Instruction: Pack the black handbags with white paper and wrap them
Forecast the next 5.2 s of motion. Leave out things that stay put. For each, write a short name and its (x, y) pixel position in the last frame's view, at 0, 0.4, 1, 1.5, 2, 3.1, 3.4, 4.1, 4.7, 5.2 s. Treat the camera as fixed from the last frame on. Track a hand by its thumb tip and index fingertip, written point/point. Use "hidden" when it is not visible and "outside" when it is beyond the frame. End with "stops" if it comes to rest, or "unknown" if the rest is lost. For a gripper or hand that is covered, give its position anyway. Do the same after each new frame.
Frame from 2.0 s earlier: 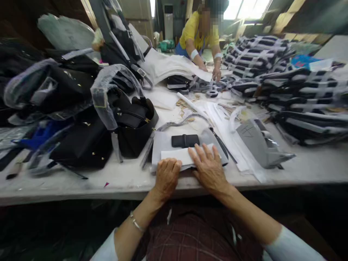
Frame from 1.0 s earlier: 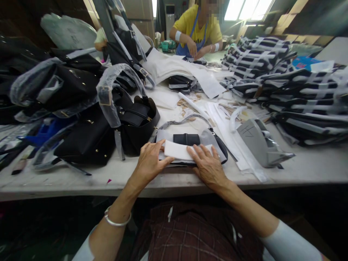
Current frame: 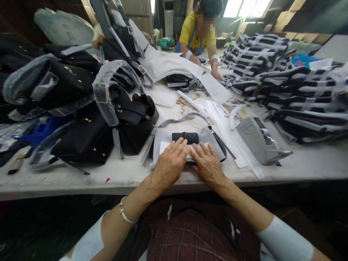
left hand: (182, 158)/(189, 148) (185, 169)/(193, 159) (183, 165)/(195, 157) (187, 163)/(195, 157) (185, 163)/(195, 155) (181, 161)/(190, 153) (182, 162)/(190, 154) (187, 167)/(194, 158) stops
right hand: (192, 163)/(188, 148) (200, 162)/(191, 154) (199, 160)/(192, 152) (200, 161)/(193, 152) (221, 161)/(235, 150) (205, 166)/(208, 158) (204, 161)/(206, 151) (199, 154)/(200, 155) (201, 154)/(202, 155) (198, 177)/(193, 182)

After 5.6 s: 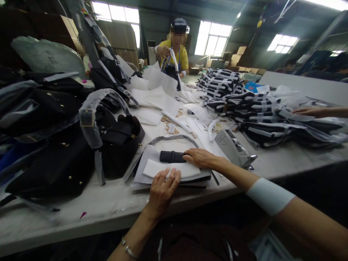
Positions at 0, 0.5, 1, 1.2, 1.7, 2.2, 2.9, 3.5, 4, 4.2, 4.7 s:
black handbag with white paper lining: (172, 165) (172, 162) (170, 157) (171, 154) (168, 154) (167, 148) (172, 154) (176, 159) stops
white rectangular foam pad: (172, 171) (171, 168) (166, 161) (164, 157) (160, 154) (159, 148) (167, 155) (176, 165) stops
translucent white paper strip: hidden hidden (215, 159) (221, 163) (219, 155) (210, 180) (192, 195) (193, 204) (194, 208) (189, 205) (177, 206)
left hand: (174, 180)/(180, 173) (170, 180)/(179, 170) (164, 172)/(173, 162) (164, 167)/(169, 156) (162, 164)/(164, 153) (161, 162)/(158, 149) (167, 166)/(173, 155) (179, 174)/(184, 166) stops
right hand: (182, 158)/(184, 158) (184, 149)/(190, 157) (212, 151)/(212, 150) (212, 152)/(212, 154) (216, 145)/(214, 147) (202, 162)/(199, 155) (192, 172)/(186, 166) (185, 142)/(186, 142) (180, 150)/(183, 147) (181, 147)/(184, 144) (185, 140)/(185, 141)

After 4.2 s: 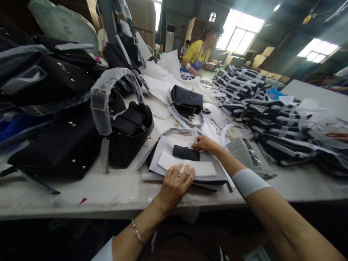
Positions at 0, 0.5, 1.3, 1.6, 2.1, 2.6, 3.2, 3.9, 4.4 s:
translucent white paper strip: (191, 210) (181, 213) (197, 164) (197, 166) (197, 169) (193, 181) (190, 192) (194, 189) (196, 168)
left hand: (188, 177)/(194, 170) (189, 177)/(194, 171) (190, 182)/(193, 173) (192, 185)/(195, 174) (187, 180)/(196, 176) (189, 184)/(195, 176) (191, 183)/(195, 178) (192, 182)/(195, 178) (197, 187)/(194, 177)
right hand: (190, 147)/(194, 145) (200, 143)/(199, 143) (198, 178)/(194, 178) (197, 183)/(194, 184) (196, 188)/(193, 189) (196, 186)/(194, 189) (196, 215)/(186, 207) (203, 211)/(191, 211) (197, 178)/(198, 184)

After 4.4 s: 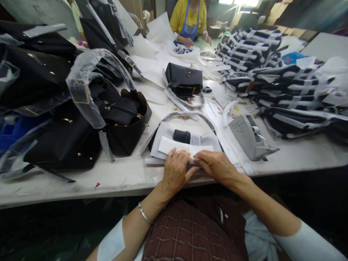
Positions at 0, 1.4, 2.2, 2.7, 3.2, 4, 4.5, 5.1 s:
translucent white paper strip: (195, 150) (195, 148) (197, 147) (197, 148) (196, 149) (195, 151) (196, 147) (200, 144)
piece of clear tape: hidden hidden (264, 138) (284, 133) (268, 163) (193, 150) hidden hidden
left hand: (196, 166)/(193, 158) (196, 168)/(199, 158) (192, 165)/(199, 158) (193, 165)/(199, 158) (193, 167)/(199, 159) (191, 168)/(199, 157) (192, 168)/(199, 158) (174, 165)/(180, 149)
right hand: (195, 159)/(197, 164) (193, 151)/(196, 149) (262, 136)/(264, 141) (288, 140)/(288, 143) (267, 158)/(271, 165) (192, 155)/(192, 148) (199, 146)/(198, 136) (210, 154)/(203, 145)

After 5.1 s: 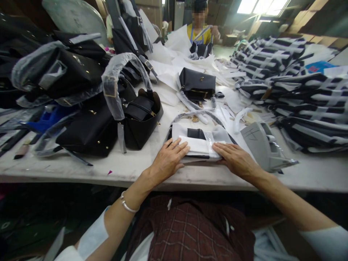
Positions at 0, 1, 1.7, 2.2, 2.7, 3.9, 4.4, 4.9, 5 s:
black handbag with white paper lining: (198, 141) (202, 141) (202, 141) (202, 138) (201, 133) (194, 119) (192, 120) (191, 117) (191, 117)
white rectangular foam pad: (198, 147) (203, 147) (202, 144) (202, 140) (196, 131) hidden hidden hidden hidden
translucent white paper strip: (210, 146) (213, 145) (217, 143) (218, 139) (207, 137) (194, 120) (193, 121) (191, 118) (191, 118)
translucent white paper strip: hidden hidden hidden hidden hidden (206, 167) (203, 166) (193, 163) (182, 171)
bunch of white paper strips: (233, 135) (233, 135) (233, 135) (233, 135) (233, 135) (207, 156) stops
left hand: (182, 163)/(190, 148) (179, 155)/(187, 148) (182, 152)/(188, 145) (181, 145)/(189, 138) (174, 143)/(176, 134) (168, 139)/(165, 130) stops
right hand: (220, 158)/(213, 147) (191, 155)/(187, 145) (192, 150)/(188, 143) (191, 143)/(188, 137) (238, 164)/(234, 151) (205, 173)/(204, 171) (209, 144)/(210, 145) (193, 146)/(192, 148) (181, 157)/(178, 154)

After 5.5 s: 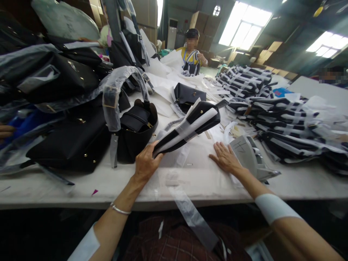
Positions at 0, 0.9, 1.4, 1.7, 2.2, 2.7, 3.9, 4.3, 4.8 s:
black handbag with white paper lining: (186, 128) (196, 160) (195, 159) (195, 159) (196, 160) (197, 160) (200, 160) stops
translucent white paper strip: (185, 130) (207, 166) (205, 167) (206, 165) (205, 161) (207, 162) (211, 161) stops
translucent white paper strip: (178, 190) (178, 195) (177, 194) (177, 193) (181, 164) (183, 163) (188, 167) (188, 169) (187, 173)
bunch of white paper strips: (220, 145) (231, 160) stops
left hand: (162, 151)/(159, 141) (172, 168)/(179, 165) (172, 169)/(177, 166) (173, 167)/(177, 164) (173, 171)/(178, 166) (176, 171)/(182, 167) (182, 175)/(187, 171) (183, 174)/(187, 169) (185, 173)/(185, 172)
right hand: (209, 155)/(212, 144) (194, 141)/(194, 141) (188, 143)/(191, 141) (186, 128)/(189, 127) (180, 168)/(178, 168) (179, 179)/(179, 181) (194, 192)/(186, 192) (194, 187)/(186, 186) (196, 196)/(185, 197)

